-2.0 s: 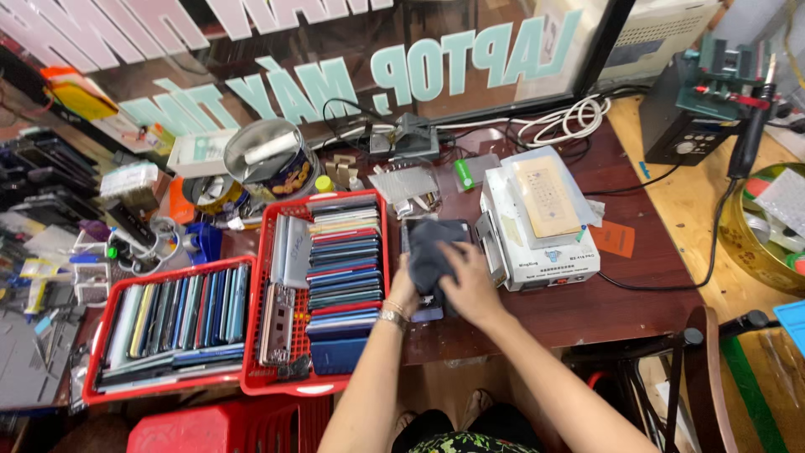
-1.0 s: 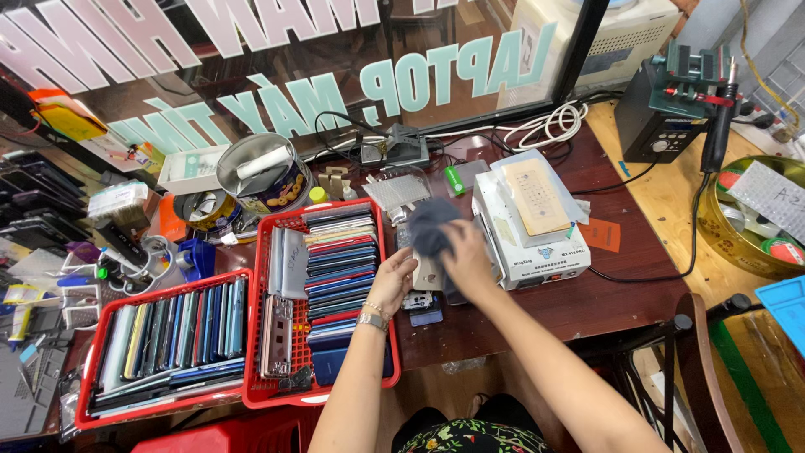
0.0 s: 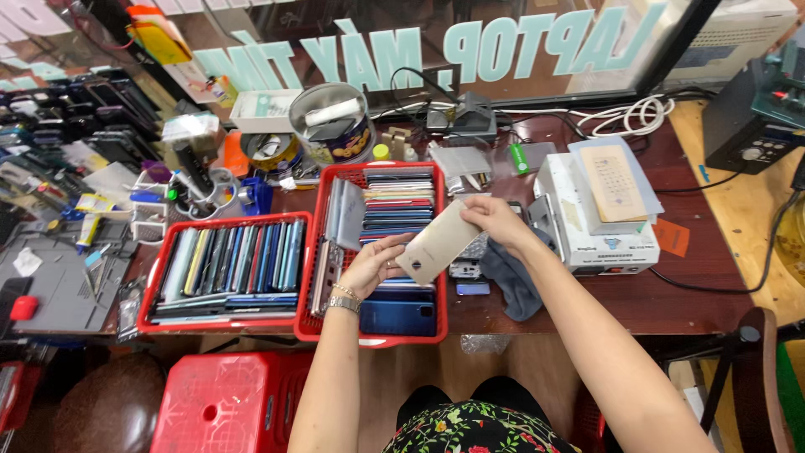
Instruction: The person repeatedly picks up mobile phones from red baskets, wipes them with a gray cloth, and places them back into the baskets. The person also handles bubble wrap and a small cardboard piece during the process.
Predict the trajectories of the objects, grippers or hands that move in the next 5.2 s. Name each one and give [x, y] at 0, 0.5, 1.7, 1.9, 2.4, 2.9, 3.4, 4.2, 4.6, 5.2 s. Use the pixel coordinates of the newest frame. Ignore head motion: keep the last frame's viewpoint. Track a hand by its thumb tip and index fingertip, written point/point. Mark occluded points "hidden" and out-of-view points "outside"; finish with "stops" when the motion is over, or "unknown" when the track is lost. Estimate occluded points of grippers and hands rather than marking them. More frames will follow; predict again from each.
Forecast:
gray cloth: [513, 277] [513, 277] [513, 277] [513, 277] [528, 249] [585, 283] [570, 254] [538, 284] stops
gold phone back cover: [439, 242] [404, 279] [389, 309] [404, 299] stops
gray phone frame: [545, 221] [545, 221] [545, 221] [545, 221] [545, 221] [545, 220] [527, 214] [441, 216] [326, 249] [329, 253]
left hand: [402, 248]/[413, 237] [365, 272]/[377, 265] [361, 293]/[349, 275] [381, 255]/[373, 240] [501, 221]/[500, 218] [555, 241]/[546, 245] [517, 233]/[519, 228] [426, 235]/[431, 225] [334, 257]/[331, 249] [324, 265]/[324, 264]
right hand: [462, 215]/[457, 214] [435, 259]/[431, 251] [417, 293]/[409, 279] [453, 252]/[459, 232] [534, 275]/[526, 249] [581, 286]/[570, 265] [572, 254]/[582, 225] [456, 232]/[450, 205] [345, 283]/[336, 268] [325, 296]/[332, 282]

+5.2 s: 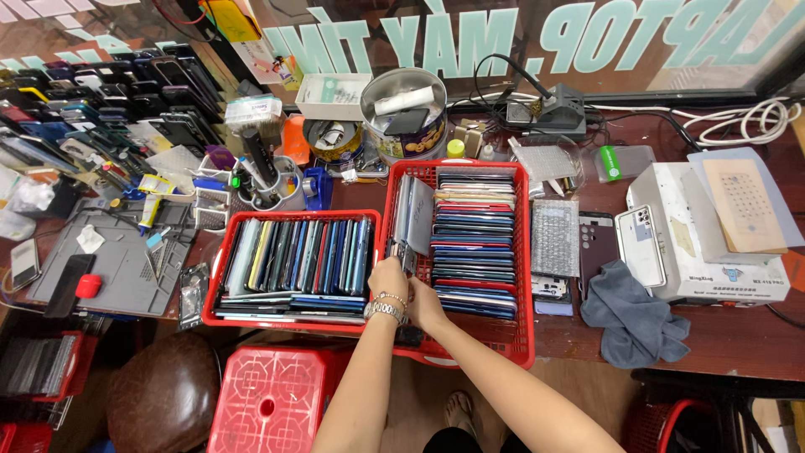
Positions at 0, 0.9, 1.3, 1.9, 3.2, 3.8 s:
gray cloth: [633, 317] [633, 317] [633, 317] [649, 317] [653, 254] [627, 296]
gray phone frame: [400, 257] [400, 280] stops
white phone back cover: [640, 245] [640, 245] [644, 241] [612, 242] [591, 256] [565, 238]
left hand: [397, 270]/[397, 270] [555, 248]/[549, 247] [633, 257]/[628, 253] [618, 243]/[612, 244] [588, 270]/[592, 249] [574, 246]/[565, 236]
right hand: [397, 304]/[404, 290] [576, 251]/[581, 239] [638, 273]/[663, 260] [644, 315]/[662, 291] [673, 235]/[655, 229] [621, 278]/[607, 273]

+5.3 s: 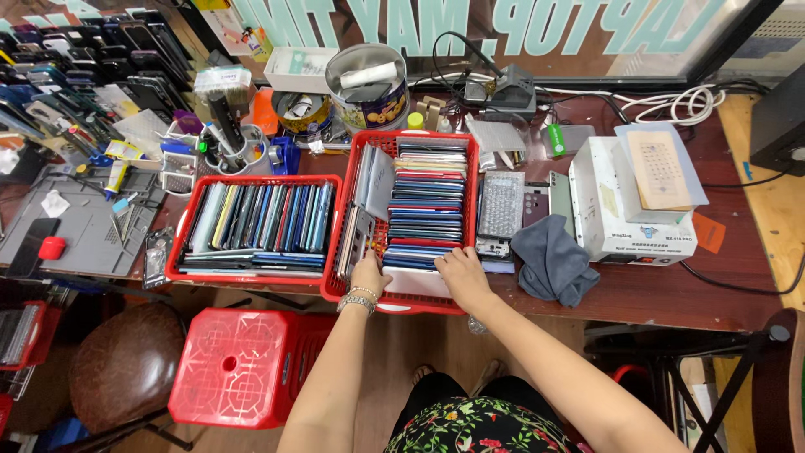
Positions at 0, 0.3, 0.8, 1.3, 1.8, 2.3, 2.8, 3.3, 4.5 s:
gray cloth: [553, 260] [553, 260] [553, 260] [565, 253] [572, 260] [590, 214] [519, 187] [510, 213] [520, 235]
lavender phone back cover: [560, 201] [560, 201] [560, 201] [560, 201] [561, 204] [541, 182] [502, 208] [460, 202] [409, 242]
left hand: [390, 279]/[378, 264] [387, 247]/[383, 235] [510, 210]/[506, 201] [544, 210]/[537, 204] [554, 209]/[538, 205] [536, 199]/[537, 192] [498, 221]/[505, 201] [446, 216]/[449, 199] [375, 231]/[377, 223]
right hand: [446, 278]/[441, 269] [448, 265]/[446, 259] [529, 222]/[532, 211] [551, 260]/[568, 214] [560, 256]/[564, 221] [591, 213]/[615, 177] [526, 183]/[543, 158] [516, 202]/[536, 174] [423, 236]/[420, 230]

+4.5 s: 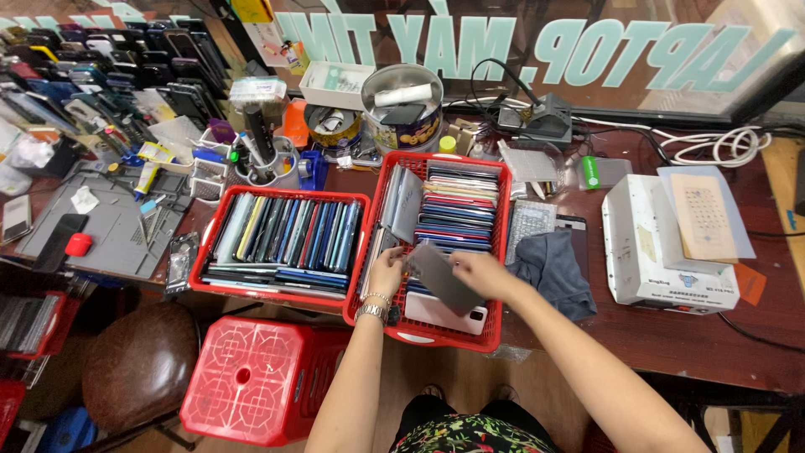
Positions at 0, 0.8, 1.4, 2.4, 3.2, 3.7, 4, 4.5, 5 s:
gray cloth: [553, 273] [553, 273] [553, 273] [655, 240] [666, 255] [660, 299] stops
lavender phone back cover: [444, 278] [433, 312] [478, 322] stops
bubble wrap sleeve: [531, 224] [531, 224] [531, 224] [543, 228] [549, 217] [557, 247] [565, 236] [567, 231] [575, 233]
left hand: [403, 260]/[406, 251] [416, 292]/[411, 283] [497, 258]/[491, 254] [557, 264]/[531, 230] [534, 240]/[541, 216] [533, 254]/[546, 241] [517, 246]/[519, 244] stops
right hand: [455, 270]/[452, 263] [448, 294]/[444, 288] [524, 258]/[528, 246] [659, 255]/[653, 224] [618, 271]/[610, 241] [586, 240]/[582, 228] [590, 244]/[587, 237] [599, 241]/[600, 229] [635, 235]/[624, 234]

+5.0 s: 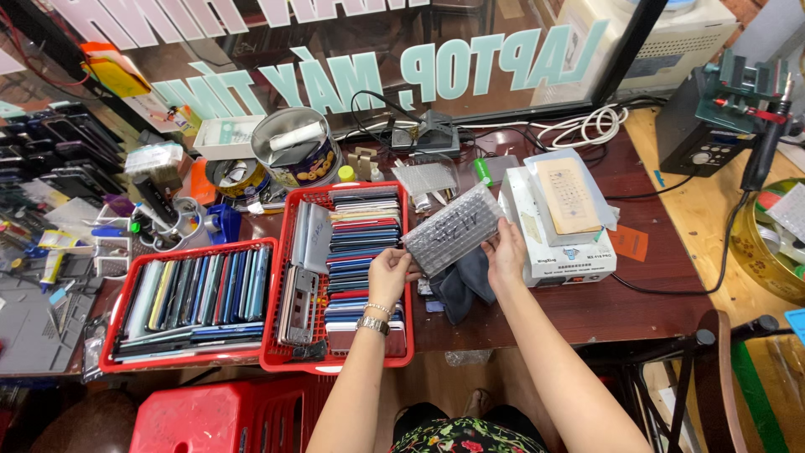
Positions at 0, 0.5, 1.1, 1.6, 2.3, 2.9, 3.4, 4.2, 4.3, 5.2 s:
bubble wrap sleeve: [454, 230] [452, 228] [461, 224] [489, 209] [469, 215] [448, 234] [439, 263] [426, 290] stops
silver phone back cover: hidden hidden hidden [426, 245] [423, 240] [395, 224] [430, 202] [455, 220] [459, 210] [455, 213]
left hand: [408, 254]/[411, 255] [411, 248]/[406, 248] [417, 251]/[415, 252] [389, 257]/[389, 258] [388, 246]/[388, 245] [401, 244]/[395, 238] [427, 234]/[431, 221] [429, 263]/[437, 253] [425, 270]/[434, 261] [426, 265]/[432, 256]
right hand: [503, 220]/[495, 222] [498, 220]/[488, 223] [513, 212]/[506, 211] [535, 207]/[526, 205] [517, 215]/[509, 215] [502, 216]/[507, 208] [459, 253]/[454, 246] [479, 207]/[478, 197] [488, 199]/[488, 189] [481, 206]/[485, 192]

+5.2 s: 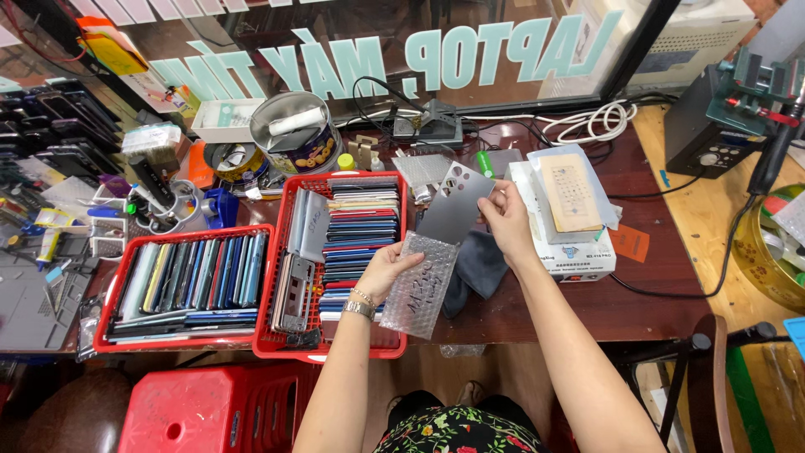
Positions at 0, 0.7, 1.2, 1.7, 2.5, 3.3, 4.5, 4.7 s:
gray cloth: [477, 267] [477, 267] [477, 267] [477, 267] [465, 262] [483, 256] [494, 214] [465, 185]
bubble wrap sleeve: [419, 284] [401, 269] [307, 204] [299, 205] [315, 220] stops
dark blue phone back: hidden hidden [441, 232] [441, 232] [441, 232] [437, 229] [458, 203] [458, 219]
left hand: [422, 257]/[428, 249] [393, 251]/[396, 245] [302, 226]/[295, 220] [296, 224]/[292, 223] [435, 240]/[432, 217] [459, 248]/[437, 225] [445, 189]/[465, 194] [456, 187]/[472, 189]
right hand: [481, 200]/[485, 185] [414, 238]/[411, 220] [316, 245]/[312, 222] [304, 235]/[304, 226] [460, 277]/[459, 253] [502, 237]/[502, 222] [502, 196]/[512, 186] [477, 203]/[477, 167]

